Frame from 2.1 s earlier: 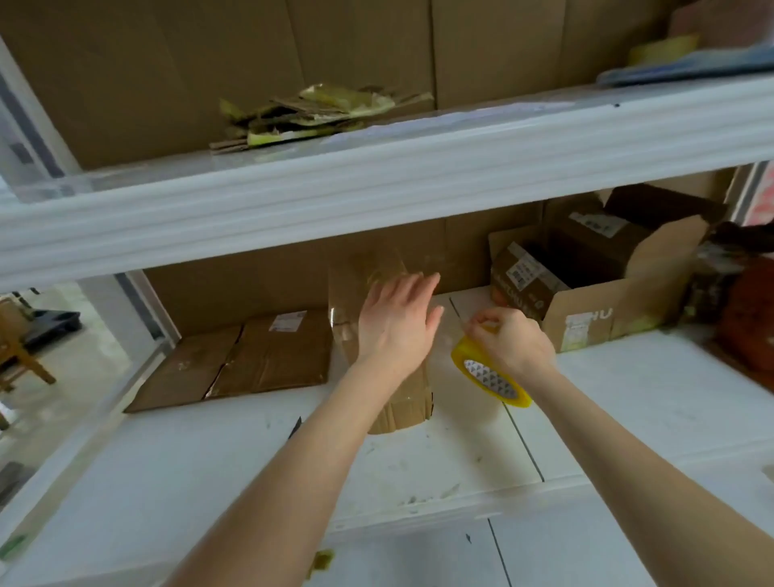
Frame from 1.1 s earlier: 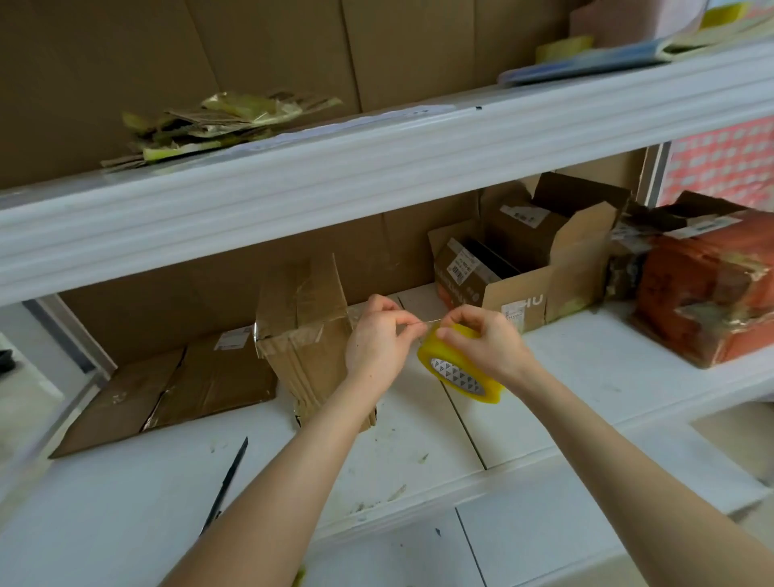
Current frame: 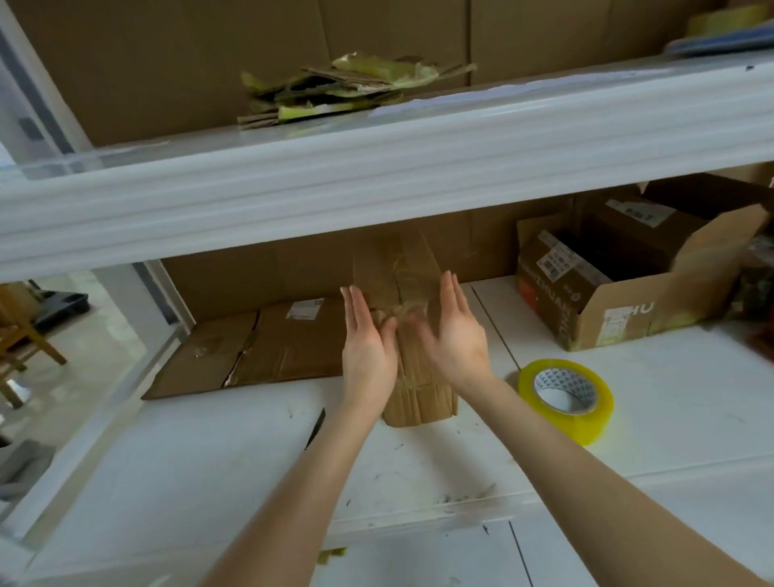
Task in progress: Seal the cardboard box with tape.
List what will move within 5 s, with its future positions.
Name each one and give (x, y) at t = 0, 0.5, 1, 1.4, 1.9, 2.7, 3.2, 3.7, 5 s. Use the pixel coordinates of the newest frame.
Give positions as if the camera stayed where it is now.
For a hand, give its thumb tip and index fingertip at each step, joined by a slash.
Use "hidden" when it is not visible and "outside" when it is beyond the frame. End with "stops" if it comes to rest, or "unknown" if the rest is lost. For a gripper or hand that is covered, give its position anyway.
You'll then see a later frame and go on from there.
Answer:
taped brown cardboard box: (408, 333) (405, 345) (406, 346) (409, 346) (408, 343) (414, 334) (434, 338) (428, 322) (424, 345)
yellow tape roll: (565, 398) (565, 398) (565, 398) (565, 398) (565, 398) (565, 398) (565, 398) (565, 398) (565, 352)
left hand: (390, 312)/(350, 281) (358, 323)/(373, 341) (335, 330)/(332, 303) (352, 305)/(352, 286) (353, 318)/(350, 296) (417, 298)/(333, 275) (372, 307)/(363, 303) (388, 274)/(359, 253) (539, 336)/(509, 274)
right hand: (409, 307)/(446, 266) (428, 314)/(450, 285) (455, 314)/(463, 288) (438, 300)/(435, 281) (448, 318)/(442, 284) (424, 335)/(410, 327) (490, 256)/(506, 256) (496, 300)/(513, 287) (555, 361)/(571, 369)

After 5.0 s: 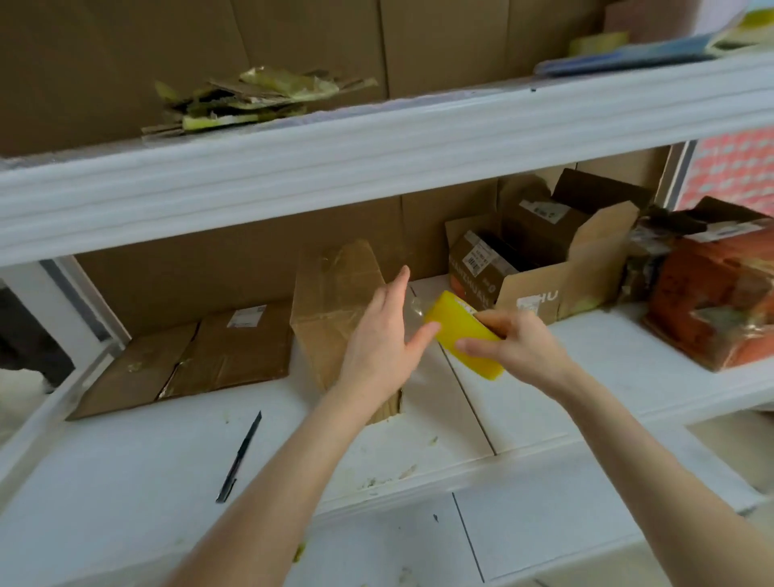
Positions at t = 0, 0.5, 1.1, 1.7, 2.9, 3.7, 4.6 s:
taped brown cardboard box: (339, 327) (339, 327) (339, 327) (339, 327) (339, 327) (339, 327) (310, 336)
yellow tape roll: (464, 335) (451, 340) (446, 371) (468, 335) (430, 302) (402, 330) (400, 347)
left hand: (436, 321)/(410, 267) (386, 271)/(389, 284) (256, 292)/(263, 299) (242, 290)/(247, 290) (256, 316)/(261, 319) (275, 342)/(274, 338) (298, 323)/(310, 298)
right hand: (453, 342)/(468, 349) (495, 355)/(459, 340) (450, 339)/(441, 356) (430, 314)/(428, 291) (415, 282)/(418, 279) (373, 295)/(374, 297) (386, 329)/(385, 308)

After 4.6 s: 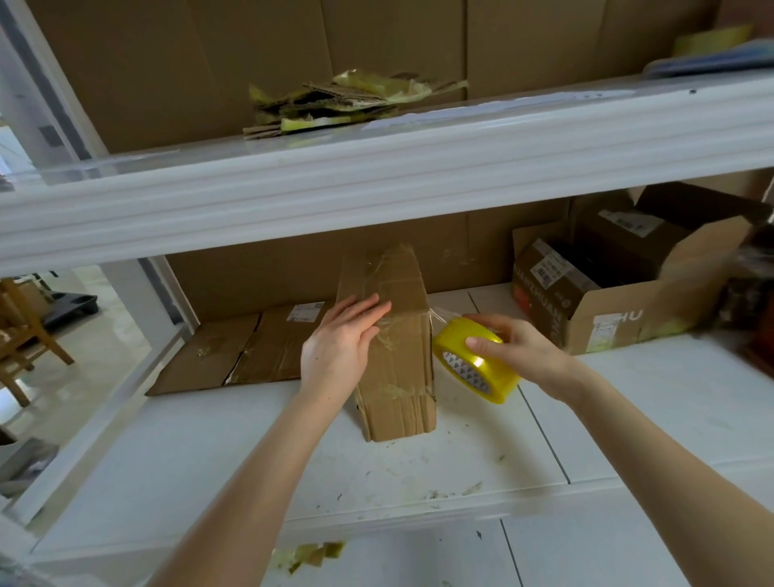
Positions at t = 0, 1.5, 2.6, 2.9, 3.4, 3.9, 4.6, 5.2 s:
taped brown cardboard box: (391, 341) (442, 330) (442, 330) (442, 330) (442, 330) (412, 318) (369, 310) (369, 310)
yellow tape roll: (475, 359) (509, 353) (519, 363) (519, 336) (529, 372) (527, 365) (531, 369) (527, 372)
thin black utility knife: hidden (444, 336) (450, 358) (451, 362) (428, 369) (454, 301) (473, 321) (467, 333)
left hand: (372, 326)/(385, 302) (426, 356)/(436, 310) (447, 341)/(466, 321) (431, 371)/(447, 356) (419, 378)/(424, 358) (435, 316)/(438, 303) (437, 350)/(463, 306) (455, 336)/(477, 309)
right hand: (463, 340)/(459, 318) (481, 309)/(485, 316) (488, 311)/(488, 317) (510, 304)/(506, 309) (504, 314)/(505, 321) (495, 319)/(496, 327) (507, 311)/(503, 314) (500, 314)/(498, 320)

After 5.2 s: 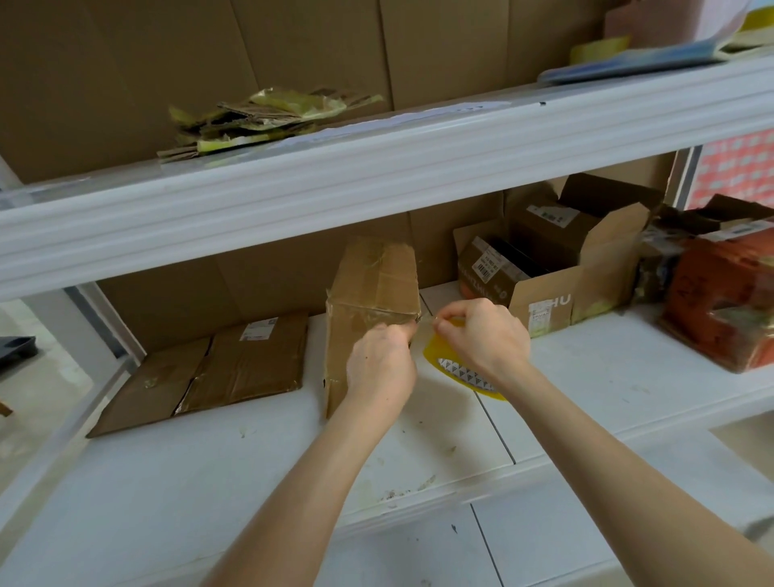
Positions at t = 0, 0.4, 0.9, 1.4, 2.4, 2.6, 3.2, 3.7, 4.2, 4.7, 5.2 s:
taped brown cardboard box: (369, 317) (369, 317) (369, 317) (369, 317) (369, 317) (369, 317) (369, 317) (369, 317) (239, 324) (279, 314) (280, 310)
yellow tape roll: (463, 364) (458, 360) (483, 344) (482, 376) (467, 364) (485, 377) (412, 404) (336, 435) (340, 428) stops
thin black utility knife: (402, 333) (401, 340) (399, 348) (423, 396) (404, 415) (400, 418) (342, 431) (222, 466) (216, 447) stops
left hand: (393, 337)/(412, 310) (392, 344)/(412, 315) (376, 364)/(395, 340) (415, 380)/(421, 372) (449, 351)/(443, 352) (409, 344)/(408, 348) (327, 445)/(326, 438) (214, 442)/(196, 439) (302, 306)/(266, 287) (285, 312)/(297, 321) (282, 292)/(287, 295)
right hand: (433, 312)/(433, 318) (435, 314)/(433, 321) (459, 299)/(454, 306) (473, 335)/(469, 337) (456, 362)/(459, 326) (455, 388)/(450, 358) (377, 427)/(377, 398) (297, 415)/(315, 398) (309, 307)/(364, 277) (365, 301)/(369, 284) (367, 280)/(362, 293)

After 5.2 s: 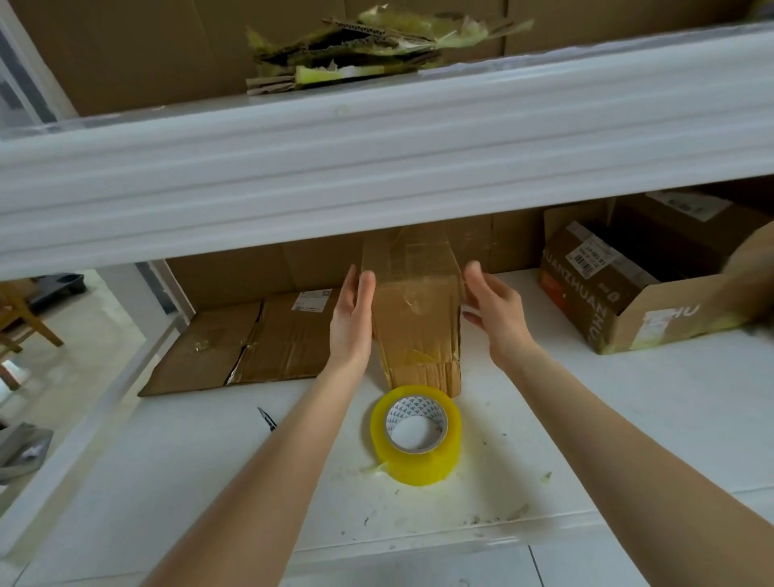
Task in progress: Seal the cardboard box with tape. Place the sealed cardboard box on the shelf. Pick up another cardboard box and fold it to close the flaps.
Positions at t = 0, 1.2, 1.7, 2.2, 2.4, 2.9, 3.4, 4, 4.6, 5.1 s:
taped brown cardboard box: (415, 309) (419, 306) (433, 306) (488, 264) (531, 247) (599, 253) (670, 276) (695, 372) (696, 345) (696, 345)
left hand: (366, 270)/(364, 271) (364, 276)/(378, 307) (379, 268)/(395, 282) (559, 263)/(552, 206) (645, 237)/(658, 179) outside outside/(772, 275) outside outside/(725, 388) (470, 471)/(430, 425)
right hand: (466, 265)/(455, 280) (470, 268)/(472, 302) (477, 254)/(472, 256) (602, 256)/(601, 260) (688, 243)/(686, 243) outside outside outside outside (506, 454)/(501, 392)

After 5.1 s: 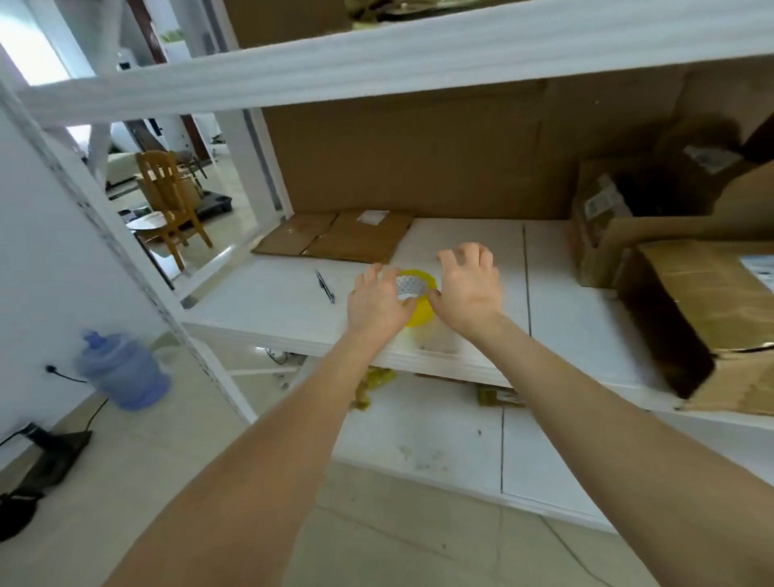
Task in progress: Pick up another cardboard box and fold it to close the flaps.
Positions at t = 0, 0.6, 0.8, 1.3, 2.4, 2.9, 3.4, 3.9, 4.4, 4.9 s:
thin black utility knife: (325, 286) (325, 286) (319, 282) (220, 291) (206, 281) stops
flattened cardboard box: (335, 235) (335, 235) (335, 235) (335, 235) (335, 235) (329, 225) (344, 218) (333, 234) (338, 254) (329, 248)
left hand: (409, 295)/(396, 268) (297, 269)/(294, 253) (272, 257)/(273, 247) (249, 243)/(254, 238) (336, 248)/(336, 237) (301, 242)/(298, 216) (269, 185)/(265, 182) (244, 186)/(190, 157) (249, 203)/(250, 193) (245, 211)/(229, 200)
right hand: (429, 283)/(442, 252) (326, 273)/(334, 257) (316, 283)/(324, 280) (230, 290)/(233, 292) (382, 257)/(396, 246) (376, 232)/(377, 227) (396, 162)/(411, 185) (404, 183)/(414, 189) (387, 197)/(412, 195) (358, 187)/(427, 189)

